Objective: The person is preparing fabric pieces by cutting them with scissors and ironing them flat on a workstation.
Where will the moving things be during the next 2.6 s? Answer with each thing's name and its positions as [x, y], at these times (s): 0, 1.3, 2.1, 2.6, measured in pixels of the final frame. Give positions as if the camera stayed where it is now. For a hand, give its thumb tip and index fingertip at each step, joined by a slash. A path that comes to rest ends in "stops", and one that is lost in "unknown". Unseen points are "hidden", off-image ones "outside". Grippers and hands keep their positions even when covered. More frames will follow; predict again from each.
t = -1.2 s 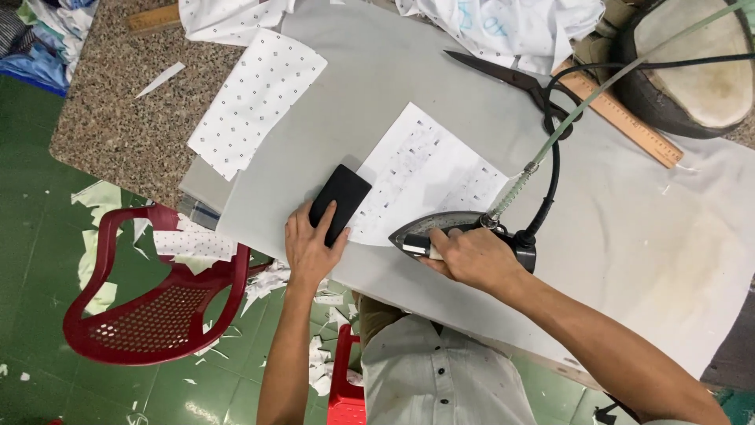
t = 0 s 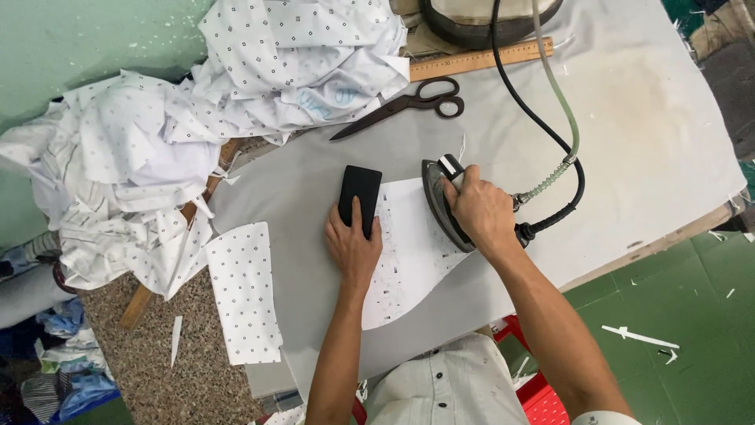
steam iron with black handle: [462, 210] [373, 213] [390, 199] [521, 187]
black rectangular block: [359, 201] [361, 279] [365, 276] [375, 200]
left hand: [375, 217]/[356, 198] [380, 293]/[362, 274] [385, 290]/[362, 272] [382, 217]/[381, 183]
right hand: [443, 184]/[469, 190] [339, 235]/[351, 205] [352, 206]/[368, 190] [499, 172]/[522, 165]

